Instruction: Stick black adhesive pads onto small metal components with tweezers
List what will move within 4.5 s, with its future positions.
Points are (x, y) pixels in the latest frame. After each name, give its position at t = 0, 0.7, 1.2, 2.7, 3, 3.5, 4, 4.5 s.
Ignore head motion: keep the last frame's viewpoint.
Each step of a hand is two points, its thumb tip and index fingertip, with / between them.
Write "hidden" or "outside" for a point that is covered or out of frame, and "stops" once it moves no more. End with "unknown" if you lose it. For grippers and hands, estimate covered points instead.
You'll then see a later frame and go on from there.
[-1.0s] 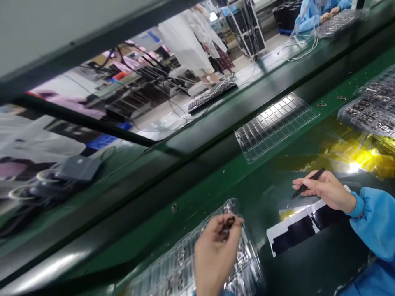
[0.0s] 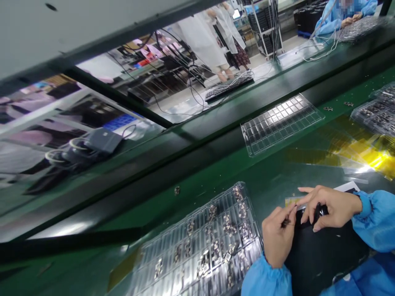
black tweezers: (321, 211) (309, 186) (308, 188) (304, 188) (304, 188) (304, 187) (304, 190) (314, 188)
small metal component: (285, 222) (285, 215) (284, 213) (291, 199) (291, 198) (293, 198) (294, 199) (288, 204)
right hand: (314, 233)/(316, 231) (304, 191)/(305, 188) (301, 194)/(303, 192) (295, 191)/(301, 191) (296, 189)/(300, 191) (294, 190)/(300, 191) (296, 195)/(299, 197) (304, 192)/(302, 193)

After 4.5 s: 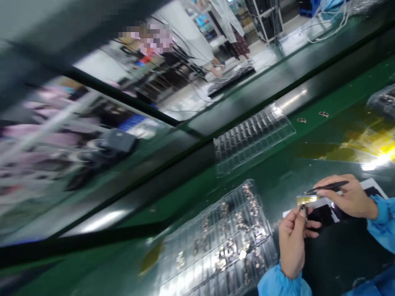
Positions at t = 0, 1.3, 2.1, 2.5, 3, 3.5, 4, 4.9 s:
black tweezers: (328, 187) (322, 193) (310, 194) (309, 193) (310, 193) (310, 194) (311, 192) (321, 168)
small metal component: (304, 210) (150, 213) stops
small metal component: (301, 120) (301, 120) (301, 120) (301, 120) (301, 120) (301, 120) (301, 120) (254, 134)
left hand: (302, 210)/(305, 207) (310, 263)/(314, 253) (311, 228)/(307, 213) (310, 227)/(306, 212) (310, 226)/(307, 212) (310, 227)/(307, 212) (289, 216)/(290, 209) (254, 140)/(253, 143)
right hand: (318, 191)/(314, 191) (313, 204)/(313, 198) (301, 202)/(307, 198) (301, 201)/(307, 198) (301, 202)/(307, 198) (301, 202)/(307, 198) (301, 195)/(307, 195) (313, 169)/(316, 171)

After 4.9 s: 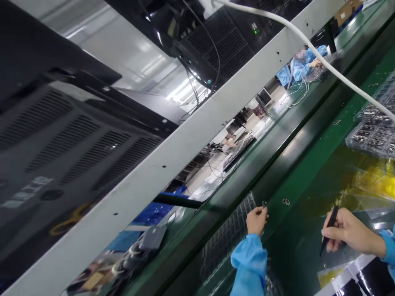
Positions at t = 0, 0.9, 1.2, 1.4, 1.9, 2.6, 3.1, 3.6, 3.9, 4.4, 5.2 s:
black tweezers: (329, 230) (331, 248) (331, 248) (331, 250) (332, 249) (333, 255) (334, 249) (342, 239) (341, 241) (336, 235) (334, 260)
small metal component: (264, 205) (325, 272) (324, 273) (325, 272) (327, 271) (326, 270) (325, 270) (274, 201) (268, 208) stops
left hand: (268, 205)/(268, 207) (332, 276)/(331, 270) (329, 276)/(330, 269) (328, 276)/(329, 267) (335, 281)/(328, 265) (332, 279)/(328, 268) (330, 283)/(326, 270) (272, 204)/(271, 203) (261, 229)/(260, 232) (258, 226)/(255, 228) outside
right hand: (320, 236)/(326, 233) (322, 252)/(330, 251) (322, 252)/(330, 248) (322, 256)/(331, 252) (322, 260)/(330, 256) (325, 268)/(330, 269) (327, 257)/(324, 257) (333, 247)/(327, 245) (332, 249)/(325, 245) (327, 245)/(326, 247) (326, 273)/(334, 266)

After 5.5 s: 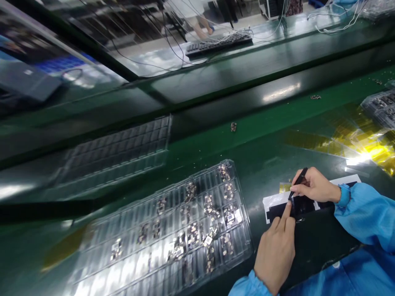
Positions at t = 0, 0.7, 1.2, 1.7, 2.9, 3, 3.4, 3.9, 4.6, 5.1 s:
black tweezers: (298, 183) (300, 180) (304, 177) (302, 176) (300, 177) (301, 177) (302, 179) (309, 175) (307, 176) (301, 181)
small metal component: hidden hidden (283, 195) (291, 192) (293, 193) (293, 193) (293, 195) (248, 150) (223, 130) (223, 130)
left hand: (287, 228)/(292, 231) (289, 228)/(295, 229) (289, 201)/(286, 204) (293, 200)/(288, 193) (291, 197)/(290, 193) (291, 197)/(290, 194) (290, 198)/(291, 196) (249, 153)/(247, 154) (262, 191)/(265, 183) (293, 217)/(293, 202)
right hand: (289, 192)/(294, 189) (288, 186)/(294, 185) (297, 178)/(299, 179) (292, 178)/(295, 180) (291, 177)/(295, 180) (290, 178)/(295, 181) (291, 185)/(294, 188) (297, 177)/(295, 180) (295, 177)/(297, 181) (290, 186)/(296, 186)

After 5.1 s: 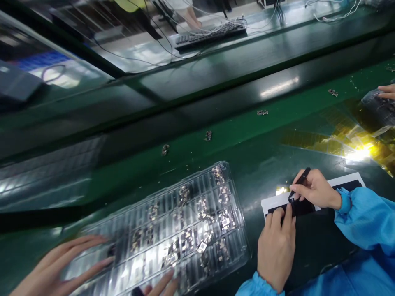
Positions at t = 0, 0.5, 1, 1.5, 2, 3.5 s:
small metal component: (262, 113) (262, 113) (262, 113) (262, 113) (262, 113) (253, 159)
left hand: (291, 220)/(290, 204) (291, 221)/(290, 204) (290, 221)/(290, 204) (290, 221)/(291, 203) (290, 220)/(291, 203) (250, 165)/(246, 169)
right hand: (287, 190)/(293, 189) (287, 192)/(294, 189) (286, 193)/(294, 189) (287, 194)/(294, 188) (287, 190)/(294, 189) (290, 176)/(294, 179)

